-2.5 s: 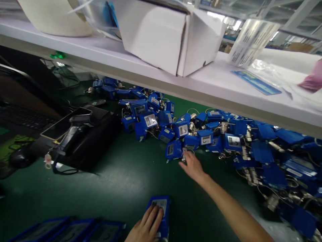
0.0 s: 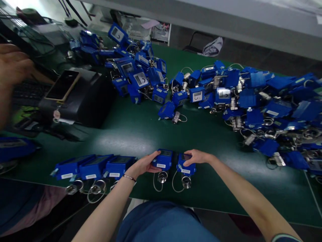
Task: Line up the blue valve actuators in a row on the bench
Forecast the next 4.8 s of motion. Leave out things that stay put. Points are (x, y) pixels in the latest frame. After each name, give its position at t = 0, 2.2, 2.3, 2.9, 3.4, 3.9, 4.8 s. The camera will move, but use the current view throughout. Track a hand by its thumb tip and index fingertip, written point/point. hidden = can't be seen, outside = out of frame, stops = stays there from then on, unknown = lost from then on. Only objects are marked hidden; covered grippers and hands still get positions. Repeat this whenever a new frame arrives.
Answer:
blue valve actuator: (69, 169) (69, 169) (69, 169) (69, 169) (72, 170) (69, 171) (63, 174)
blue valve actuator: (94, 167) (94, 167) (94, 167) (94, 167) (97, 170) (94, 171) (90, 173)
blue valve actuator: (163, 161) (159, 167) (155, 170) (141, 175) (139, 175) stops
blue valve actuator: (186, 163) (170, 172) (172, 173) (157, 174) (154, 177) (155, 178) (154, 174)
right hand: (187, 165)/(185, 157) (168, 185)/(178, 163) (168, 187)/(179, 167) (157, 183)/(164, 168) (144, 187)/(151, 164) (139, 187)/(144, 167) (148, 182)/(151, 160)

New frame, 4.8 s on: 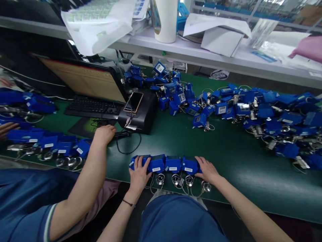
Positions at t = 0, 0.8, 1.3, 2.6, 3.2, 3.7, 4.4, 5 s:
blue valve actuator: (140, 163) (135, 162) (119, 162) (126, 155) stops
blue valve actuator: (157, 164) (151, 162) (136, 163) (160, 150) stops
blue valve actuator: (174, 165) (168, 164) (154, 164) (155, 153) stops
blue valve actuator: (190, 166) (184, 165) (170, 165) (183, 155) (191, 152) (198, 150) stops
blue valve actuator: (202, 167) (196, 167) (183, 166) (207, 153) stops
blue valve actuator: (200, 121) (200, 121) (200, 121) (200, 121) (200, 121) (201, 118) (212, 155) (217, 162)
blue valve actuator: (208, 111) (208, 111) (208, 111) (208, 111) (208, 111) (205, 110) (216, 134) (240, 153)
left hand: (149, 170)/(150, 158) (143, 170)/(146, 157) (129, 170)/(133, 155) (179, 161)/(177, 150) (205, 132)/(199, 125) (202, 124)/(196, 116) (218, 156)/(211, 152) (218, 171)/(211, 159)
right hand: (197, 174)/(196, 157) (198, 174)/(197, 160) (185, 171)/(185, 160) (212, 161)/(211, 151) (222, 116)/(220, 108) (208, 111)/(203, 105) (222, 134)/(215, 129) (241, 159)/(242, 144)

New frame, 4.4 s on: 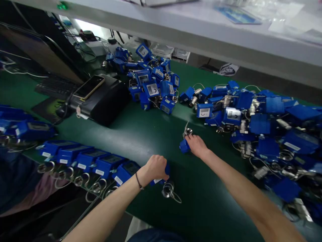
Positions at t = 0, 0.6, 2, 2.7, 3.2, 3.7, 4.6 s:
blue valve actuator: (161, 173) (167, 183) (180, 173) (172, 183) (172, 184) (172, 186) (170, 180)
blue valve actuator: (185, 145) (207, 178) (211, 181) (205, 187) (210, 193) (211, 194) (205, 188)
left hand: (169, 177)/(163, 169) (163, 196)/(159, 177) (178, 185)/(177, 171) (159, 175)/(156, 178) (159, 179)/(158, 184) (160, 181)/(161, 187) (180, 192)/(185, 178)
right hand: (192, 147)/(185, 138) (203, 188)/(213, 167) (216, 183)/(213, 176) (209, 190)/(214, 178) (217, 207)/(206, 180) (205, 205)/(215, 178) (201, 199)/(204, 171)

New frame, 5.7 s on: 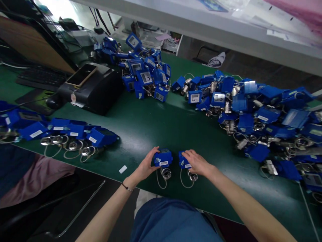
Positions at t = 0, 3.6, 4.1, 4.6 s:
blue valve actuator: (163, 159) (149, 160) stops
blue valve actuator: (185, 160) (166, 167) stops
blue valve actuator: (160, 94) hidden (162, 122) (167, 124)
blue valve actuator: (195, 97) (191, 115) (191, 128) (187, 132)
right hand: (191, 169)/(182, 154) (189, 120)/(193, 106) (190, 128)/(185, 124) (191, 126)/(189, 136)

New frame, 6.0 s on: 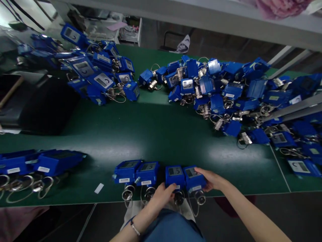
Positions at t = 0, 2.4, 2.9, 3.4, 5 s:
blue valve actuator: (175, 177) (164, 173) stops
blue valve actuator: (194, 177) (183, 165) stops
blue valve actuator: (232, 128) (234, 177) (251, 181) (252, 179) (222, 148)
blue valve actuator: (259, 136) hidden (264, 139) (273, 159) (252, 160)
left hand: (173, 185)/(172, 185) (223, 176)/(217, 176) (244, 183)/(235, 182) (242, 178)/(235, 178) (219, 141)/(211, 137)

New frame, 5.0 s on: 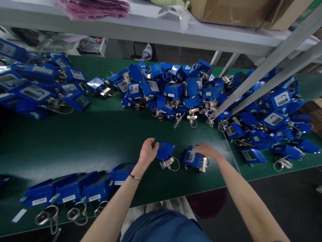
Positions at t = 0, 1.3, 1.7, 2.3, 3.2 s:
blue valve actuator: (165, 151) (178, 174) (178, 166) (173, 185) (154, 171)
blue valve actuator: (193, 158) (194, 164) (195, 160) (196, 182) (174, 169)
left hand: (159, 144)/(155, 140) (175, 166)/(173, 176) (175, 158)/(177, 165) (174, 195)/(170, 179) (150, 181)/(148, 170)
right hand: (194, 149)/(197, 145) (197, 160)/(197, 166) (197, 152)/(200, 163) (202, 196)/(196, 176) (174, 164)/(179, 170)

